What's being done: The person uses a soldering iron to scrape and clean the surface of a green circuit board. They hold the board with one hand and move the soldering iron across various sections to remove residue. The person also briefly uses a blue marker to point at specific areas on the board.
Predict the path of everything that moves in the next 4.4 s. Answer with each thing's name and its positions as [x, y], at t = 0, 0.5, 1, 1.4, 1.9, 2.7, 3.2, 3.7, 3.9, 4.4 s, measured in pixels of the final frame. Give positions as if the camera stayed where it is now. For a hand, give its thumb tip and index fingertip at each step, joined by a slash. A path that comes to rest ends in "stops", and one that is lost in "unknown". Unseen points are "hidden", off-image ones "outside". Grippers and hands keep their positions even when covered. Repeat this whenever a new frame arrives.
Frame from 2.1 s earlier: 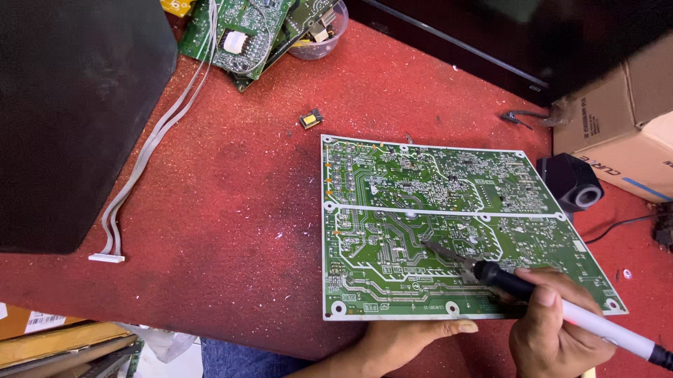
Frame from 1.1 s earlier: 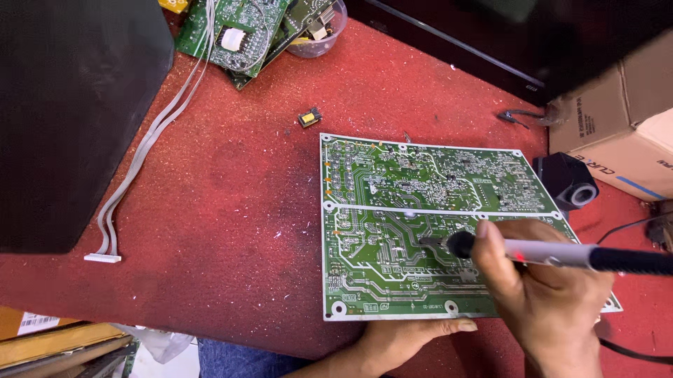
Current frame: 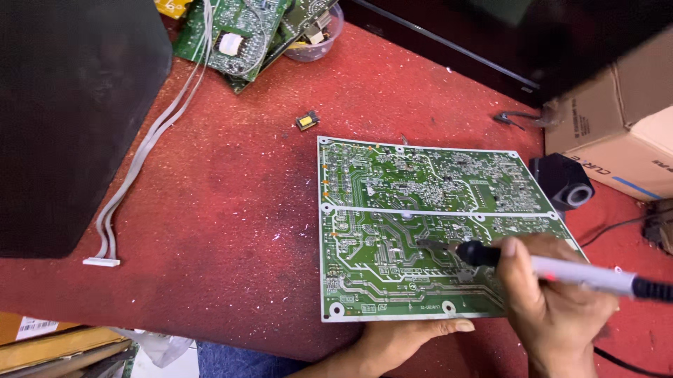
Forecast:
large green circuit board: [442, 215] [443, 213] [447, 213] [447, 213] [450, 194] [451, 195] [450, 196] stops
white and black soldering iron: [536, 267] [555, 291] [544, 289] [547, 294] [576, 253] [559, 255] [559, 252] [561, 248] [561, 249] [562, 236]
left hand: [470, 328]/[463, 274] [469, 328]/[452, 277] [471, 326]/[465, 277] [473, 325]/[470, 280] [428, 269]/[428, 255] [433, 272]/[429, 256] [436, 273]/[429, 256] [440, 276]/[431, 259] [442, 278]/[432, 259] [447, 285]/[435, 264]
right hand: [511, 245]/[506, 261] [547, 273]/[534, 272] [536, 273]/[523, 277] [542, 281]/[530, 278] [565, 224]/[538, 236] [542, 228]/[524, 237] [542, 224]/[526, 240] [550, 219]/[529, 230] [549, 220]/[530, 228] [551, 211]/[529, 218]

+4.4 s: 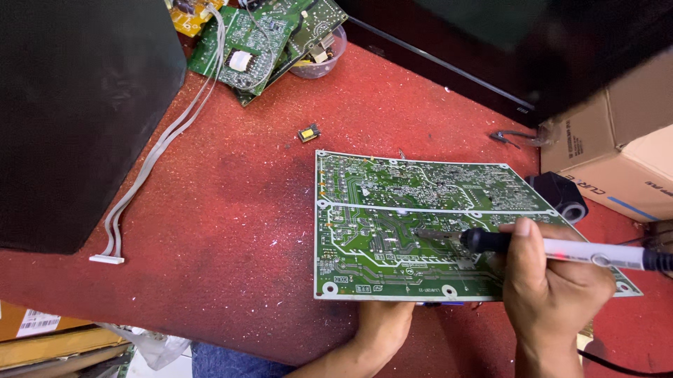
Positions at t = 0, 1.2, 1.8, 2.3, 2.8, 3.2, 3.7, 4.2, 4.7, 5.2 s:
large green circuit board: [439, 213] [435, 218] [434, 220] [435, 221] [435, 223] [435, 221] [435, 225] [432, 222] [428, 232] [422, 233]
white and black soldering iron: [538, 248] [532, 262] [536, 289] [529, 285] [522, 269] [500, 236] [546, 279] [587, 322] [560, 339] [561, 318]
blue and silver desoldering pump (marker-like): [431, 305] [431, 305] [431, 305] [431, 305] [431, 305] [431, 305] [431, 305] [431, 305] outside [326, 237]
left hand: [434, 295]/[423, 274] [433, 316]/[429, 283] [430, 321]/[430, 284] [429, 321]/[430, 283] [428, 323]/[420, 276] [429, 324]/[420, 272] [427, 329]/[413, 290] [453, 377]/[432, 319] outside [332, 273]/[318, 276]
right hand: [528, 223]/[509, 231] [521, 240]/[506, 247] [531, 273]/[516, 266] [520, 268]/[506, 263] [509, 256]/[501, 253] [475, 225]/[477, 251] [539, 265]/[529, 258] [588, 327]/[585, 302] [558, 343]/[550, 319] [573, 320]/[547, 299]

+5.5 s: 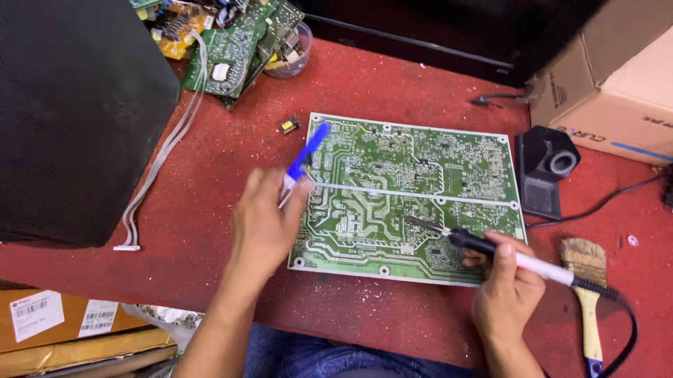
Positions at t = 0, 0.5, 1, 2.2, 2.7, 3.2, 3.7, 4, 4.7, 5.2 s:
white and black soldering iron: [507, 254] [477, 212] [481, 215] [468, 215] [471, 213] [536, 209] [496, 217] [473, 221] stops
blue and silver desoldering pump (marker-like): [297, 170] [321, 158] [328, 146] [334, 153] [341, 155] [404, 182] [349, 174] [259, 182] [296, 140] [283, 135]
left hand: [307, 190]/[292, 197] [290, 142]/[337, 177] [317, 138]/[350, 144] [321, 144]/[349, 158] [332, 147]/[360, 160] [422, 194]/[416, 174] [364, 187]/[377, 180] [223, 185]/[287, 209] [308, 149]/[304, 124] [296, 149]/[288, 113]
right hand: [507, 250]/[493, 242] [472, 204]/[456, 209] [478, 207]/[461, 210] [458, 213]/[450, 212] [463, 208]/[453, 209] [540, 197]/[517, 201] [490, 210]/[478, 211] [465, 215]/[454, 219] [472, 213]/[458, 217] [472, 213]/[462, 216]

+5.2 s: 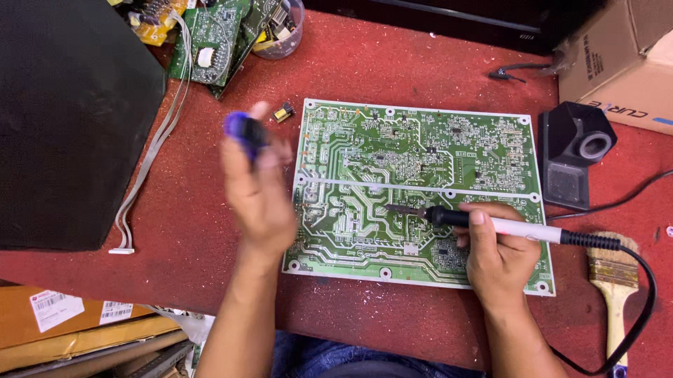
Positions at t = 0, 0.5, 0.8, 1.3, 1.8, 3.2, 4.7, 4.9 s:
white and black soldering iron: [485, 223] [482, 224] [480, 223] [480, 219] [461, 190] [452, 177] [475, 232] [513, 229]
blue and silver desoldering pump (marker-like): [252, 141] [277, 167] [284, 165] [300, 163] [300, 164] [301, 155] [320, 155] [343, 165]
left hand: [266, 158]/[256, 115] [256, 151]/[280, 110] [262, 153]/[267, 114] [284, 152]/[312, 138] [284, 154]/[312, 142] [310, 152]/[301, 129] [334, 157]/[327, 132] [364, 176]/[363, 150]
right hand: [480, 216]/[468, 217] [476, 216]/[463, 220] [475, 216]/[461, 217] [475, 211]/[461, 215] [446, 186]/[439, 204] [440, 168]/[431, 179] [467, 223]/[455, 222] [513, 215]/[488, 216]

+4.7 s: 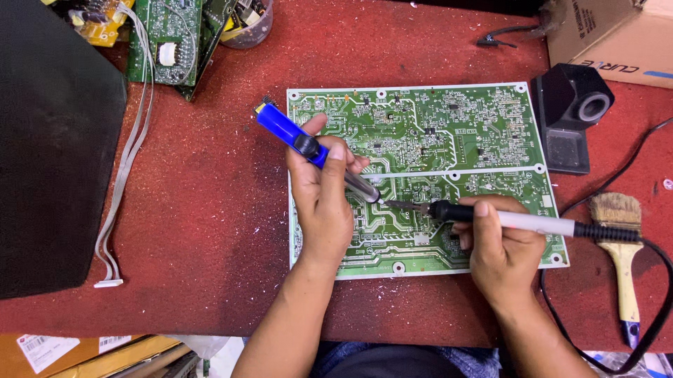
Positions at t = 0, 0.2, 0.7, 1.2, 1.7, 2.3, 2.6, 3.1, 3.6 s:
white and black soldering iron: [492, 216] [531, 208] [497, 223] [476, 250] [470, 254] [469, 257] [460, 261] [452, 242] [457, 228]
blue and silver desoldering pump (marker-like): [320, 155] [348, 164] [236, 207] [195, 192] [307, 164] [315, 165] [315, 164] [314, 165] [299, 161]
left hand: [336, 156]/[324, 128] [374, 175]/[368, 144] [180, 229]/[267, 212] [183, 186]/[150, 138] [302, 160]/[299, 125] [311, 160]/[313, 126] [312, 161]/[316, 128] [311, 162]/[318, 127] [311, 157]/[296, 127]
right hand: [483, 208]/[469, 207] [530, 193]/[502, 196] [491, 215]/[476, 211] [471, 247]/[462, 231] [464, 256]/[459, 241] [461, 260]/[456, 242] [455, 261]/[455, 252] [437, 231]/[442, 244] [440, 212]/[439, 229]

